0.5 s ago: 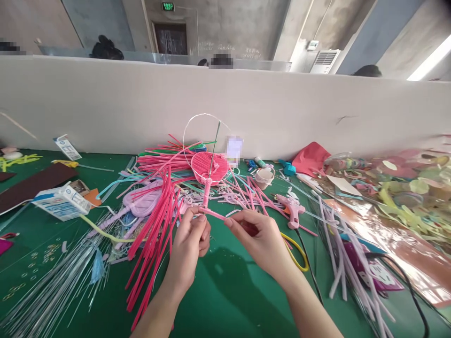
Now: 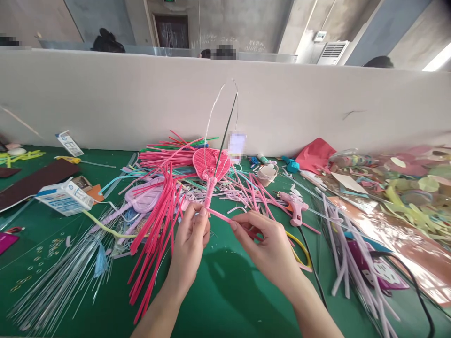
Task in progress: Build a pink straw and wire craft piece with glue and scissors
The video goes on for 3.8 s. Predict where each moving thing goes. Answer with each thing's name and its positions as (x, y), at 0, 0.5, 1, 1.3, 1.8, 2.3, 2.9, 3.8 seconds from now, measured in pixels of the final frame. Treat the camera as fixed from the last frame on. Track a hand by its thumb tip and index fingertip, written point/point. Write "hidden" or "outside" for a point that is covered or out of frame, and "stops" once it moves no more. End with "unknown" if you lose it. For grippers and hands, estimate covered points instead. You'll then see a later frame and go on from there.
wire hoop frame with pink wrapped handle: (211, 190) (223, 194) (228, 197) (234, 201) (226, 194) (225, 198) (229, 199) (242, 211)
left hand: (205, 207)/(206, 221) (214, 212)/(215, 229) (221, 217)/(223, 227) (221, 218)/(223, 235) (218, 217)/(219, 213) (215, 216)/(217, 218) (220, 216)/(222, 219) (231, 224)/(227, 236)
right hand: (233, 224)/(230, 229) (225, 221)/(221, 226) (229, 220)/(229, 230) (231, 224)/(229, 235) (235, 226)/(237, 237) (228, 226)/(229, 236) (228, 221)/(228, 234) (233, 233)/(232, 225)

